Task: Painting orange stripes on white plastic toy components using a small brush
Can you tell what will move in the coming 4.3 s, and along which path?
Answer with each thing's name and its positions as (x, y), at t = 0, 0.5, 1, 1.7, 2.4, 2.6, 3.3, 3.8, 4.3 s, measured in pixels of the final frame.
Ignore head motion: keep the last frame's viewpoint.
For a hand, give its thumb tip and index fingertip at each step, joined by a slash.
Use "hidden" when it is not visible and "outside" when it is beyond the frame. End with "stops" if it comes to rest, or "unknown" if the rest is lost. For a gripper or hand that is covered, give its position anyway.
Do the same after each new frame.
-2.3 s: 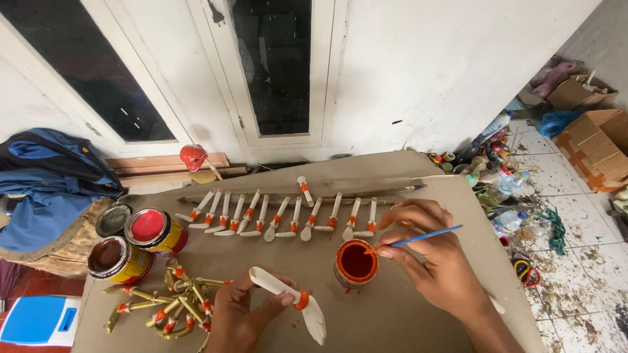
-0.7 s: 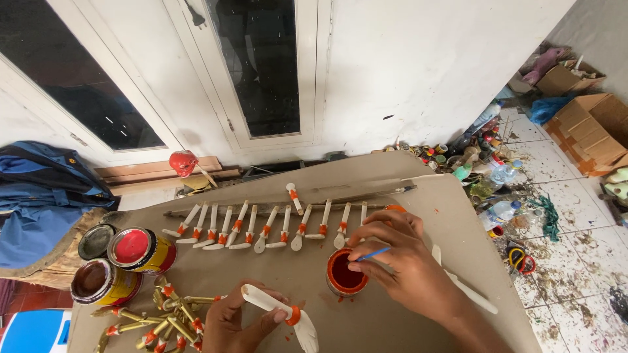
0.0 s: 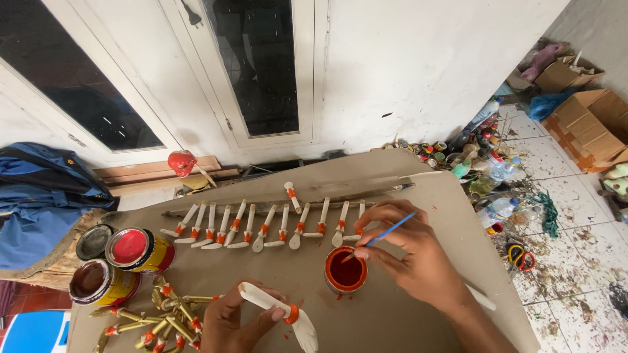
white toy arm with orange band: (283, 309) (273, 296) (282, 300) (284, 307) stops
small blue paintbrush: (379, 236) (404, 232) (383, 306) (365, 323) (368, 325) (369, 317) (371, 320) stops
left hand: (287, 308)/(283, 305) (269, 295)/(268, 290) (275, 297)/(275, 281) (277, 298)/(280, 282) stops
right hand: (356, 251)/(359, 248) (386, 245)/(375, 240) (335, 316)/(353, 310) (313, 327)/(343, 325) (316, 327)/(345, 329) (321, 315)/(349, 320) (322, 318)/(352, 323) (320, 318)/(349, 324) (327, 317)/(355, 322)

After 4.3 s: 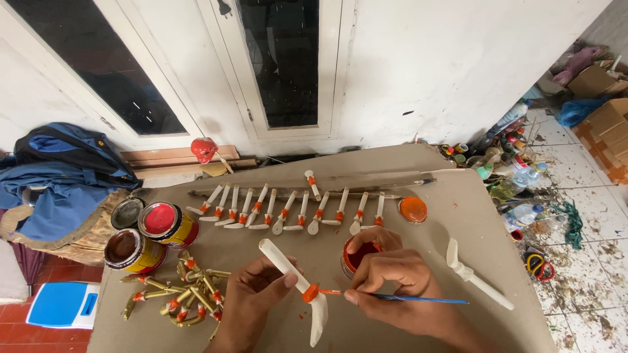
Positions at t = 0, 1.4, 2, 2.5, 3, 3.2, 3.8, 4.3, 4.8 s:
small blue paintbrush: (394, 297) (392, 306) (395, 300) (391, 295) (389, 309) stops
right hand: (346, 293)/(374, 300) (340, 302)/(368, 309) (343, 295)/(373, 303) (344, 288)/(374, 295) (336, 305)/(365, 313) (341, 298)/(373, 306) stops

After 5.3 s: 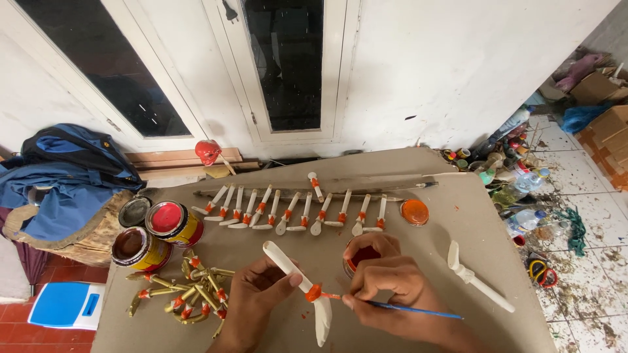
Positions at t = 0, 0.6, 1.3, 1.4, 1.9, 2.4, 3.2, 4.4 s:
small blue paintbrush: (392, 306) (394, 302) (391, 313) (388, 312) (390, 314) (391, 309) (388, 313) (406, 247)
right hand: (341, 295)/(374, 304) (344, 293)/(377, 302) (338, 306)/(372, 314) (336, 303)/(371, 311) (338, 305)/(372, 313) (338, 299)/(371, 308) (337, 301)/(372, 311) (381, 253)/(380, 255)

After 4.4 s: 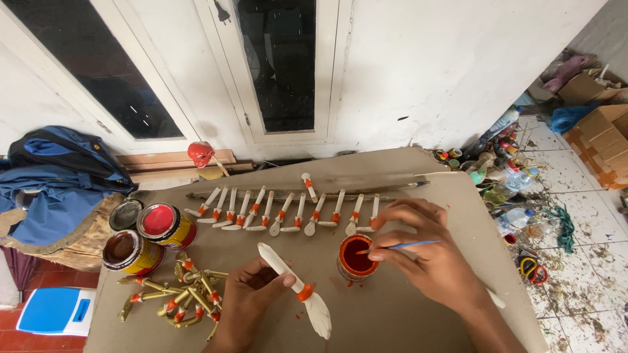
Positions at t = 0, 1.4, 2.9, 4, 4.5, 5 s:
small blue paintbrush: (397, 247) (396, 275) (383, 293) (384, 297) (382, 299) (386, 288)
left hand: (294, 276)/(294, 272) (291, 285)/(285, 284) (293, 280)/(290, 277) (294, 280)/(294, 281) stops
right hand: (374, 253)/(372, 255) (352, 287)/(372, 282) (337, 290)/(362, 297) (337, 295)/(366, 302) (335, 297)/(363, 301) (340, 285)/(371, 291)

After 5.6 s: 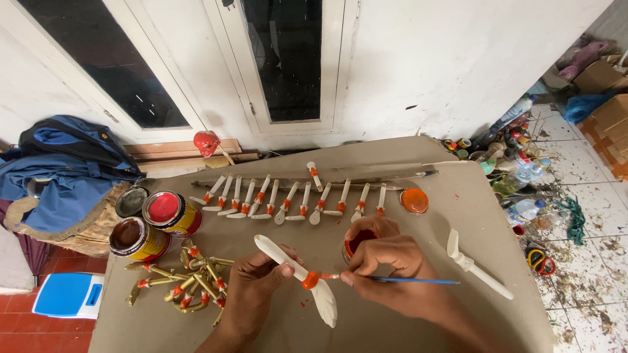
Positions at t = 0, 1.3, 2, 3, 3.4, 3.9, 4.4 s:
small blue paintbrush: (390, 279) (386, 289) (386, 289) (380, 310) (381, 302) (390, 284) (389, 291)
left hand: (295, 265)/(299, 266) (296, 268)/(295, 267) (296, 268)/(289, 268) (298, 267)/(282, 272) (298, 268)/(287, 270) (299, 268)/(295, 265) (300, 269)/(297, 266)
right hand: (342, 277)/(370, 283) (336, 283)/(365, 292) (337, 281)/(363, 289) (326, 298)/(357, 304) (330, 291)/(362, 297) (339, 278)/(369, 287) (339, 284)/(370, 291)

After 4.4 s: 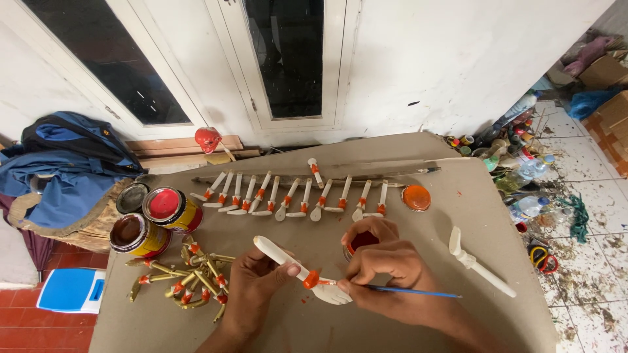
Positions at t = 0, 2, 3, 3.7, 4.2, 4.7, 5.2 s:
small blue paintbrush: (390, 289) (392, 285) (391, 294) (392, 288) (395, 292) (393, 280) (404, 277)
right hand: (339, 282)/(370, 289) (341, 279)/(374, 286) (339, 285)/(375, 291) (340, 282)/(375, 288) (341, 280)/(374, 288) (342, 272)/(372, 280) (358, 273)/(373, 266)

